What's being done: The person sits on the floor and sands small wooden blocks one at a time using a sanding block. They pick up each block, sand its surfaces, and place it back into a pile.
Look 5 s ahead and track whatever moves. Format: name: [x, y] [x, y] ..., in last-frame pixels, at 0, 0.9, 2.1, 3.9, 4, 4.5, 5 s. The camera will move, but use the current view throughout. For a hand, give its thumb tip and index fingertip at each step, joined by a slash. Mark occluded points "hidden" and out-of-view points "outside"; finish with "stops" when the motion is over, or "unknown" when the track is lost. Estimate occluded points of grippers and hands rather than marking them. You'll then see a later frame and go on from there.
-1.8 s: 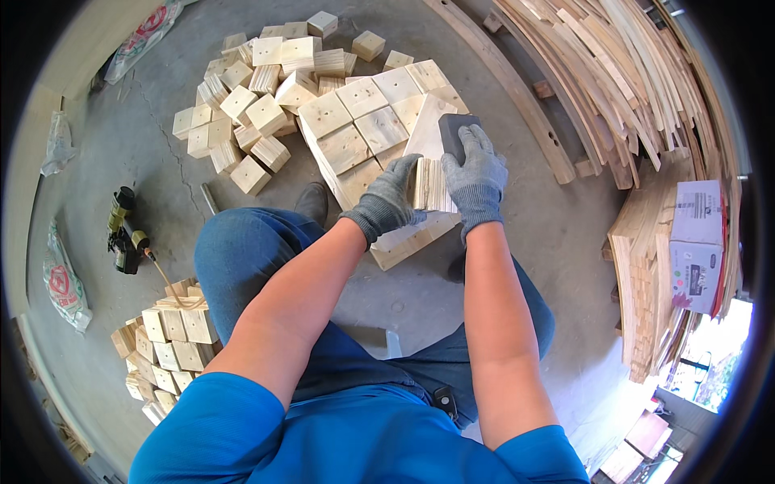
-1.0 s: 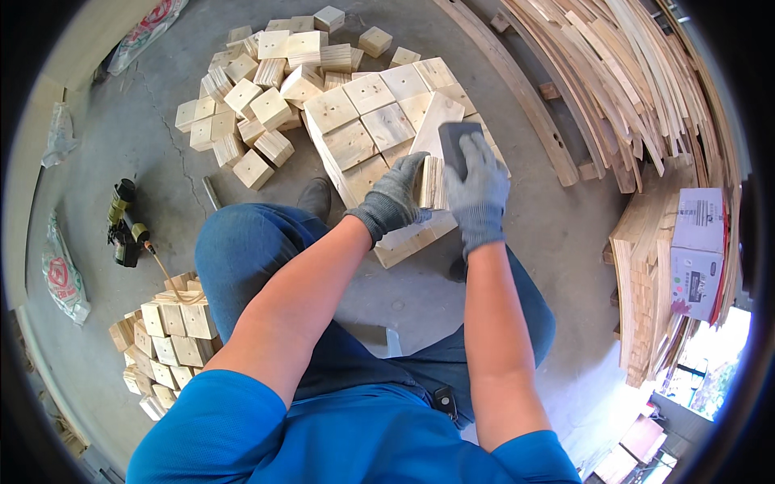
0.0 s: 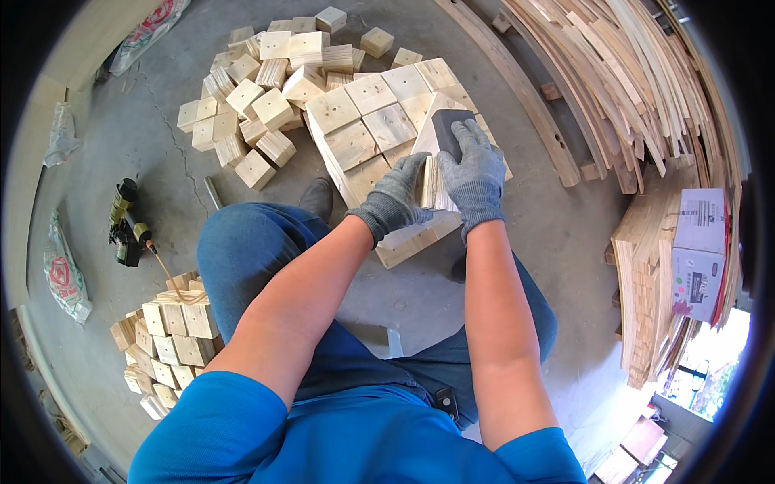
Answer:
dark gray sanding block: [457, 138] [467, 144] [538, 197] [515, 212] [512, 212] [454, 209] [471, 153]
left hand: [435, 215]/[426, 156] [431, 214]/[425, 156] [422, 215]/[414, 153] [415, 223]/[427, 161] [411, 214]/[398, 143] [430, 220]/[422, 156] [434, 219]/[425, 158]
right hand: [444, 157]/[458, 127] [454, 161]/[468, 134] [524, 212]/[546, 191] [503, 227]/[524, 206] [497, 229]/[519, 206] [441, 235]/[454, 203] [458, 172]/[477, 148]

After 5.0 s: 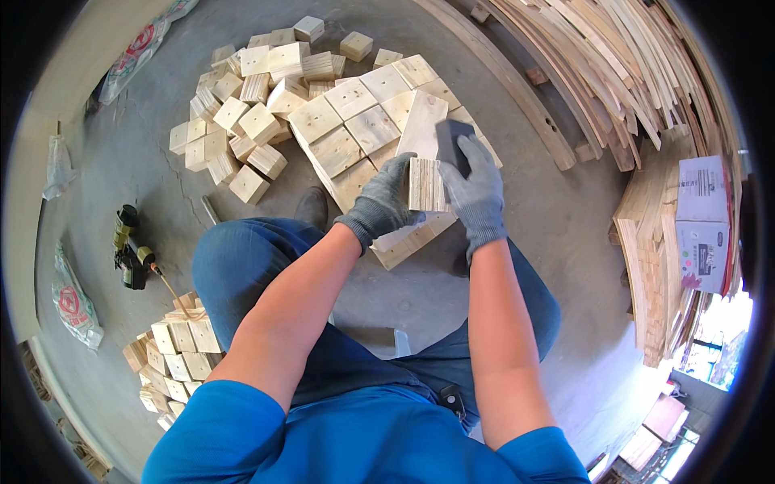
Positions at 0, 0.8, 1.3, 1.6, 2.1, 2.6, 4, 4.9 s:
dark gray sanding block: [457, 148] [459, 152] [454, 219] [448, 141] [440, 225] [435, 135] [436, 217] [435, 224]
right hand: [445, 168]/[462, 141] [455, 154]/[467, 137] [439, 245]/[454, 211] [439, 164]/[450, 132] [426, 253]/[438, 217] [426, 159]/[436, 127] [426, 246]/[436, 210] [423, 253]/[433, 217]

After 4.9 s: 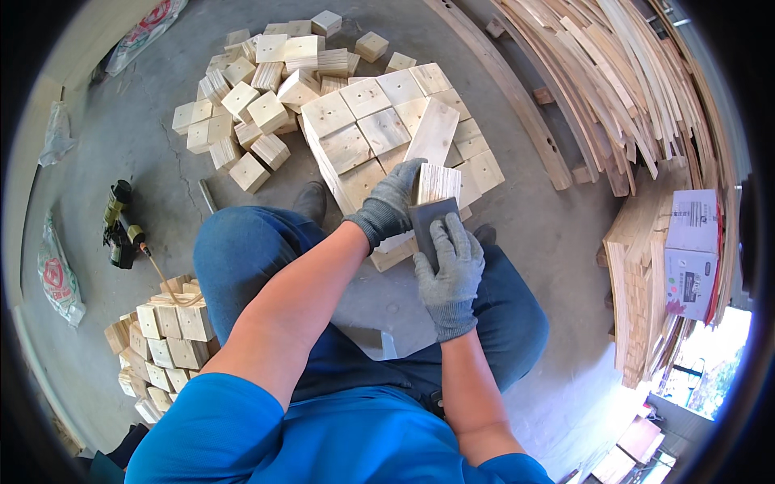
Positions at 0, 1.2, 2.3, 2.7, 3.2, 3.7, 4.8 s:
dark gray sanding block: [437, 230] [438, 166] [442, 143] [445, 221] [453, 167] [513, 194] [535, 215]
small wooden block: [438, 188] [433, 190] [436, 189] [437, 188] [434, 190] [434, 190] [430, 169]
left hand: [436, 214]/[425, 164] [429, 218]/[419, 161] [433, 221]/[422, 161] [434, 220]/[421, 161] [431, 217]/[420, 164] [427, 222]/[415, 158] [415, 192]/[445, 146]
right hand: [422, 257]/[436, 222] [425, 191]/[437, 158] [431, 164]/[444, 135] [428, 248]/[445, 213] [439, 192]/[455, 160] [500, 208]/[521, 186] [525, 220]/[545, 208]

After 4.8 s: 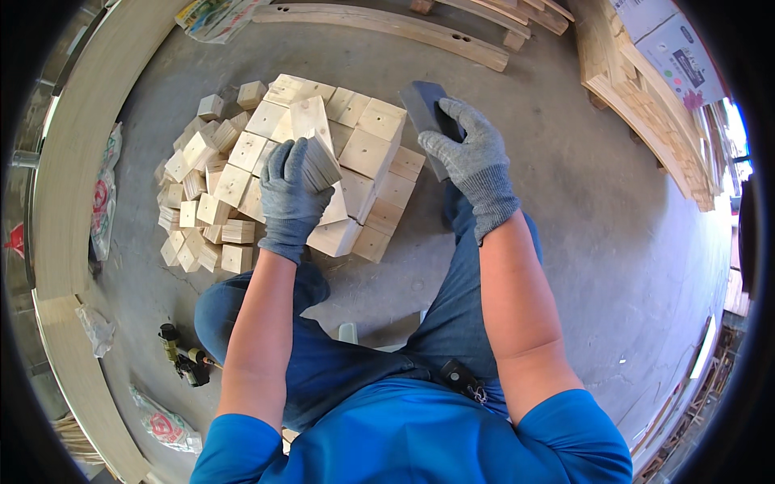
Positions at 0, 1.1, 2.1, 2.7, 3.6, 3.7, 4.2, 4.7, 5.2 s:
dark gray sanding block: [432, 123] [387, 149] [328, 147] [337, 164] [370, 162] [362, 146] [397, 204] [328, 212] [296, 160]
small wooden block: [315, 166] [329, 188] [343, 185] [343, 185] [347, 182] [347, 180] [347, 180] [350, 172] [348, 182]
left hand: [325, 190]/[304, 141] [347, 216]/[295, 175] [359, 212]/[318, 169] [357, 212]/[316, 169] [359, 209]/[320, 168] [355, 210]/[320, 169] [359, 208]/[322, 168] [354, 198]/[321, 166] [363, 200]/[324, 167]
right hand: [421, 138]/[442, 107] [387, 175]/[395, 138] [333, 175]/[325, 142] [344, 190]/[333, 156] [365, 165]/[372, 143] [355, 148]/[362, 131] [393, 208]/[400, 180] [355, 243]/[324, 222] [312, 179]/[298, 169]

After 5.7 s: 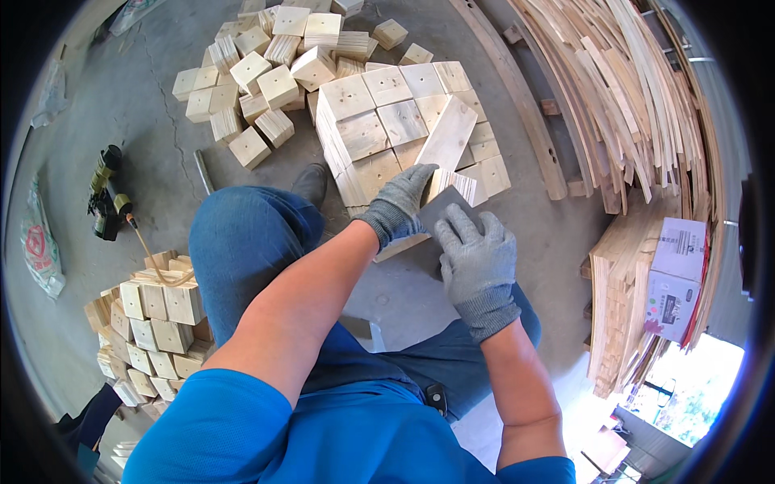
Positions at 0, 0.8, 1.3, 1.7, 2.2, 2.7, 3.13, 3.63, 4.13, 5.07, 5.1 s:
dark gray sanding block: [452, 220] [465, 216] [463, 176] [460, 188] [455, 196] [455, 197] [490, 268] [507, 281] [511, 287] [516, 283] [516, 282]
small wooden block: [452, 191] [445, 196] [439, 196] [438, 196] [436, 196] [436, 196] [428, 185] [411, 172] [413, 166] [386, 264] [385, 263]
left hand: [435, 215]/[436, 166] [436, 221]/[432, 168] [435, 221]/[429, 167] [433, 222]/[428, 165] [433, 221]/[427, 166] [432, 221]/[427, 167] [422, 219]/[418, 156] [409, 207]/[414, 136] [418, 201]/[416, 140] [384, 243]/[377, 263] [381, 241]/[376, 262]
right hand: [450, 255]/[444, 222] [446, 239]/[468, 208] [450, 200]/[465, 168] [442, 211]/[459, 180] [441, 223]/[454, 190] [438, 222]/[455, 191] [469, 286]/[495, 262] [506, 290]/[517, 265] [511, 296]/[522, 273] [521, 292]/[522, 270] [521, 292]/[522, 270]

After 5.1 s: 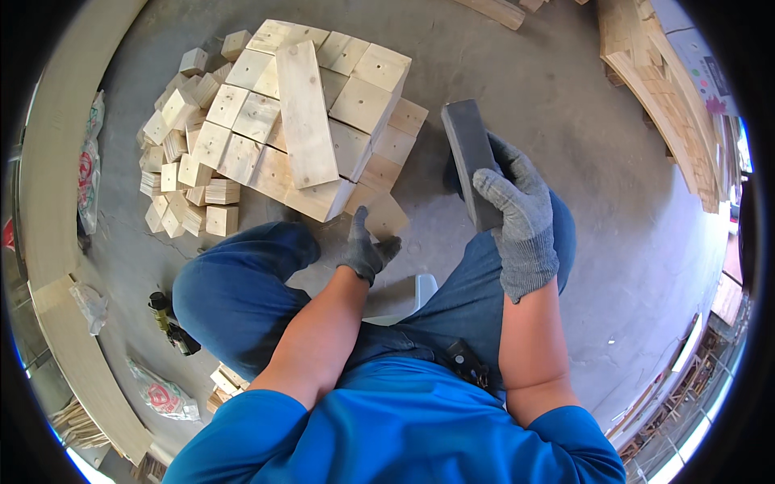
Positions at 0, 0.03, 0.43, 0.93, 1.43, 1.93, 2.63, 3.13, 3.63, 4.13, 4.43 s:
dark gray sanding block: [472, 165] [471, 165] [468, 166] [467, 170] [466, 171] [464, 171] [454, 169] [463, 145] [468, 144] [460, 147] [457, 148]
small wooden block: [385, 218] [384, 218] [372, 213] [367, 210] [364, 207] [364, 208] [358, 211] [358, 211] [358, 211] [358, 211] hidden
left hand: [361, 205]/[380, 222] [358, 206]/[378, 222] [341, 209]/[371, 223] [357, 210]/[372, 219] [354, 210]/[368, 218] [354, 209]/[367, 219] [406, 226]/[405, 228] [303, 165]/[304, 155] [174, 169]/[150, 158] [207, 182]/[178, 160] [208, 178]/[183, 155]
right hand: [477, 176]/[480, 141] [477, 176]/[479, 141] [468, 179]/[476, 142] [468, 183]/[477, 145] [467, 186]/[477, 144] [467, 187]/[477, 144] [451, 175]/[458, 138] [472, 154]/[466, 121] [497, 145]/[472, 119] [475, 148]/[475, 125] [468, 146]/[472, 127]

